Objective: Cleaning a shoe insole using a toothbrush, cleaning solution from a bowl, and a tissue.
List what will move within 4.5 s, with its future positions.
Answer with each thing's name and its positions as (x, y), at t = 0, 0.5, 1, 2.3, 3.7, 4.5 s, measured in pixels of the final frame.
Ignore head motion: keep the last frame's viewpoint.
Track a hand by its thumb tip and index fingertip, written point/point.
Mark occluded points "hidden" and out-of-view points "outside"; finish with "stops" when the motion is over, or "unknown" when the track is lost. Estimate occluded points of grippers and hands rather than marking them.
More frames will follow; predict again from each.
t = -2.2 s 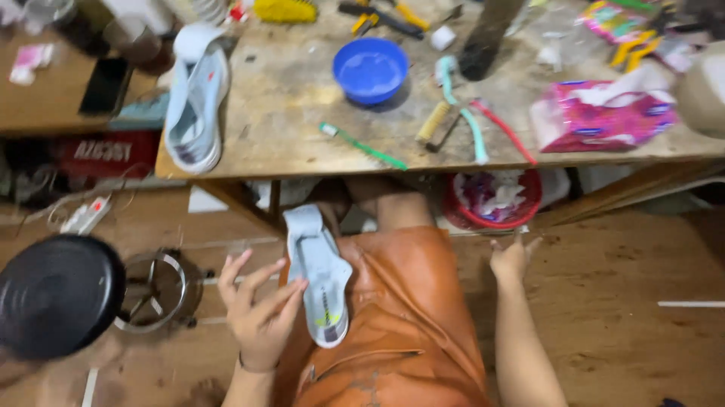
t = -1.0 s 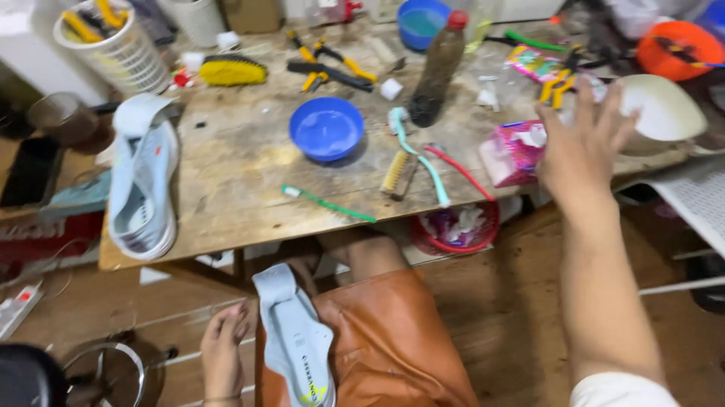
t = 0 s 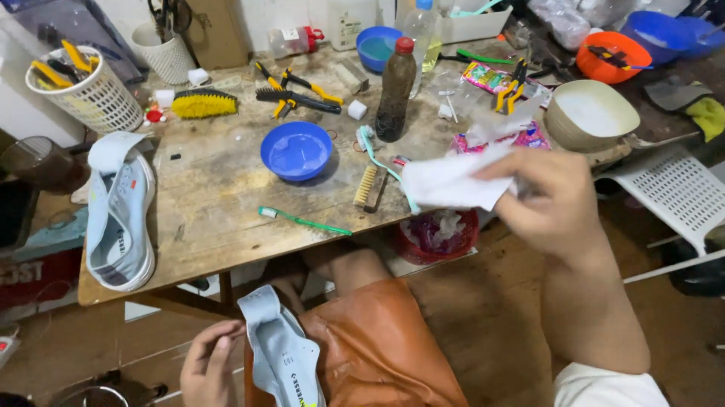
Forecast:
light blue Converse sneaker: (281, 356) (281, 356) (281, 356) (281, 356) (281, 356) (264, 311)
white tissue sheet: (455, 183) (388, 333) (385, 331) (376, 298) (374, 308) (305, 360)
left hand: (227, 337)/(231, 328) (310, 296)/(378, 280) (364, 298)/(385, 306) (346, 313)/(355, 305) (319, 312)/(353, 306) (253, 354)/(284, 336)
right hand: (506, 190)/(480, 179) (401, 284)/(402, 277) (404, 299)/(412, 302) (360, 318)/(356, 300) (359, 336)/(346, 304) (349, 313)/(338, 309)

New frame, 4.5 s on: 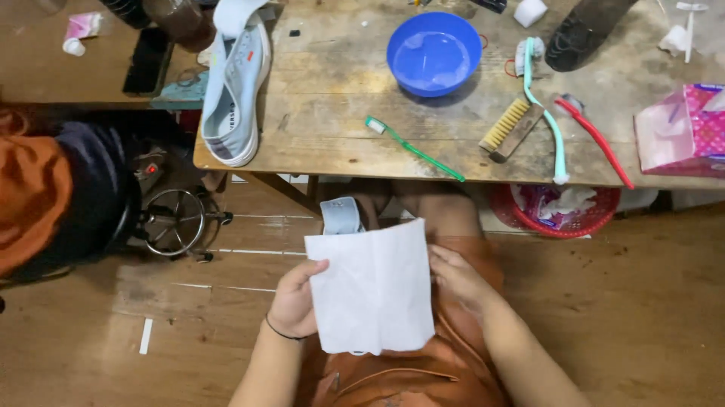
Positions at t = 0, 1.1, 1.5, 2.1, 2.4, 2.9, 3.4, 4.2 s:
light blue Converse sneaker: (343, 220) (359, 286) (345, 280) (357, 272) (384, 319) (355, 304) (338, 300) (320, 303)
white tissue sheet: (370, 288) (268, 293) (247, 309) (289, 293) (332, 271) (278, 268) (208, 222) (217, 213)
left hand: (325, 263)/(358, 258) (200, 296)/(224, 255) (183, 324)/(203, 279) (235, 288)/(262, 245) (266, 265)/(297, 230) (216, 277)/(247, 244) (153, 256)/(158, 222) (175, 223)/(180, 185)
right hand: (425, 255)/(415, 245) (371, 287)/(367, 262) (354, 268)/(360, 263) (381, 273)/(378, 268) (398, 265)/(386, 257) (372, 278)/(363, 274) (316, 266)/(321, 246) (297, 270)/(292, 269)

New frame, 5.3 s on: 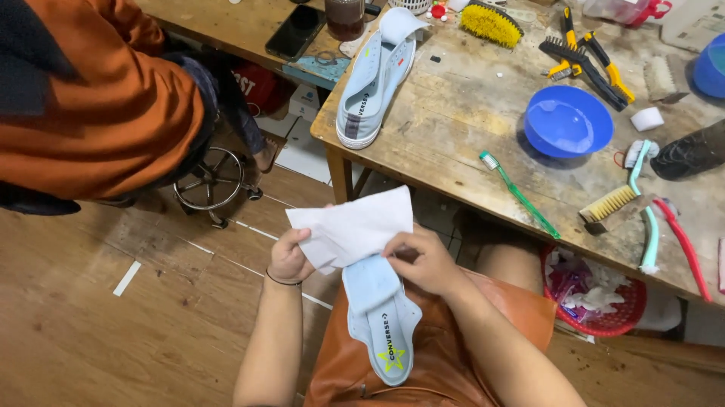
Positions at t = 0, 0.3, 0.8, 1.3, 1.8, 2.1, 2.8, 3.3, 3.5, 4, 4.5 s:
white tissue sheet: (351, 230) (327, 203) (358, 185) (356, 186) (356, 190) (352, 190) (347, 210) (352, 207) (351, 208) (350, 208) (346, 213)
left hand: (307, 232)/(332, 202) (282, 203)/(319, 181) (355, 230)/(329, 186) (353, 249)/(332, 210) (351, 235)/(327, 214) (345, 235)/(324, 217) (354, 246)/(347, 239) (359, 245)/(353, 239) (353, 249)/(355, 236) (357, 249)/(349, 229) (362, 251)/(346, 229)
right hand: (382, 262)/(383, 257) (374, 230)/(378, 222) (374, 230)/(413, 179) (376, 241)/(393, 205) (374, 235)/(385, 215) (375, 234)/(386, 218) (371, 247)/(374, 216) (367, 255)/(361, 231) (357, 266)/(358, 249) (351, 273)/(359, 260) (367, 264)/(377, 252)

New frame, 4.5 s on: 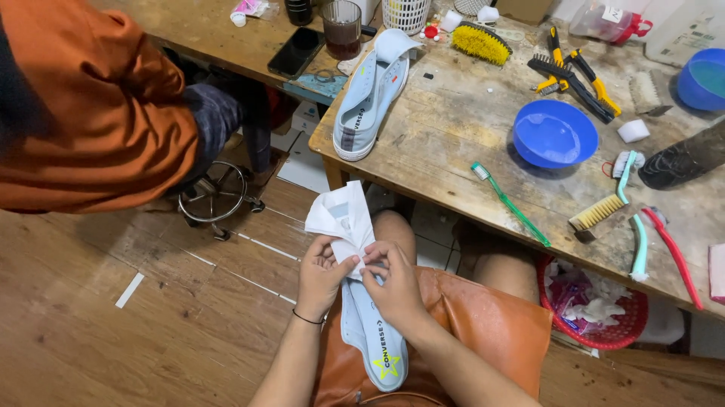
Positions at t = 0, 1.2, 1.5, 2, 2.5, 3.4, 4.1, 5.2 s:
light blue Converse sneaker: (369, 314) (391, 319) (393, 311) stops
white tissue sheet: (343, 220) (409, 204) (392, 236) (400, 242) (400, 244) (386, 230) (383, 227) (382, 241)
left hand: (359, 258)/(343, 237) (387, 265)/(390, 248) (387, 257)/(385, 238) (387, 264)/(391, 254) (386, 263)/(387, 251) (388, 261)/(367, 220) (384, 251)/(364, 218) (378, 224)/(375, 235)
right hand: (363, 271)/(373, 259) (379, 223)/(380, 196) (396, 201)/(380, 177) (419, 215)/(368, 209) (397, 219)/(393, 228) (395, 236)/(401, 230) (388, 238)/(398, 236) (388, 239)/(391, 227)

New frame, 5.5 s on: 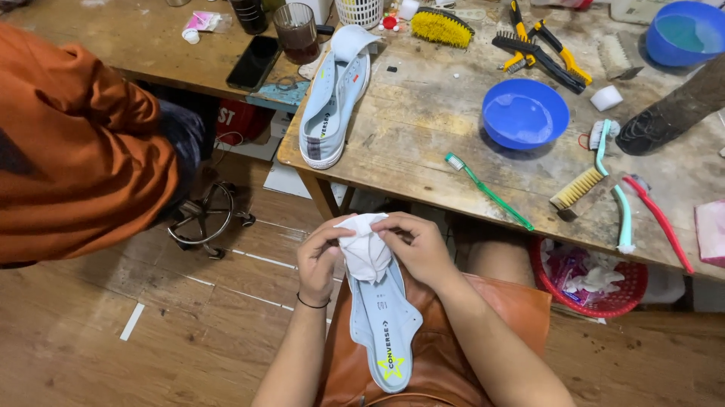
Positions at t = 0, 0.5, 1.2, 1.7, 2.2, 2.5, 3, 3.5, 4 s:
white tissue sheet: (365, 246) (361, 240) (357, 238) (352, 235) (353, 233) (353, 230) (352, 231) (356, 232) (359, 235)
left hand: (337, 244)/(354, 234) (361, 223)/(345, 194) (353, 210)/(356, 202) (354, 212)/(357, 205) (356, 209)/(361, 203) (359, 207)/(360, 200) (375, 222)/(359, 201) (362, 214)/(359, 199) (361, 209)/(360, 208)
right hand: (379, 232)/(373, 226) (371, 227)/(368, 210) (376, 243)/(385, 219) (355, 260)/(361, 260) (363, 254)/(384, 242) (362, 252)/(378, 247) (369, 246)/(384, 228) (375, 216)/(376, 216) (380, 217)/(382, 215)

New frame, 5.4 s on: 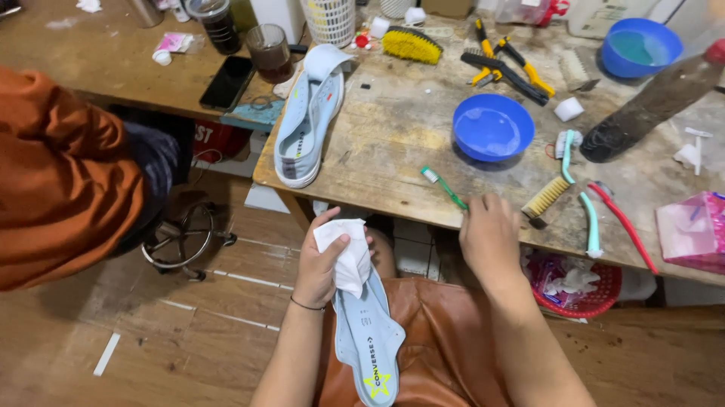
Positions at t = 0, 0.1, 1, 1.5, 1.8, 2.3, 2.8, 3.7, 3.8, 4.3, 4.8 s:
light blue Converse sneaker: (365, 328) (370, 325) (380, 317) (381, 319) (381, 317) (381, 313) (381, 314) (379, 322) stops
white tissue sheet: (346, 254) (352, 253) (368, 249) (369, 250) (370, 250) (366, 249) (363, 247) (371, 251) stops
green toothbrush: (458, 200) (460, 200) (539, 131) (536, 156) (531, 163) (460, 222) (483, 203) (513, 177) (519, 168) (526, 175) (409, 238)
blue plastic bowl: (493, 127) (493, 127) (491, 137) (486, 164) stops
left hand: (350, 236)/(340, 208) (356, 237)/(348, 209) (371, 235)/(366, 214) (372, 234)/(368, 214) (374, 234)/(370, 215) (368, 234)/(363, 215) (368, 232)/(361, 213) (377, 236)/(364, 203) (377, 236)/(365, 203) (381, 235)/(374, 215) (353, 235)/(375, 210)
right hand: (466, 214)/(468, 205) (472, 213)/(472, 202) (528, 148)/(512, 148) (525, 175)/(511, 190) (520, 181)/(507, 203) (495, 263)/(474, 210) unknown

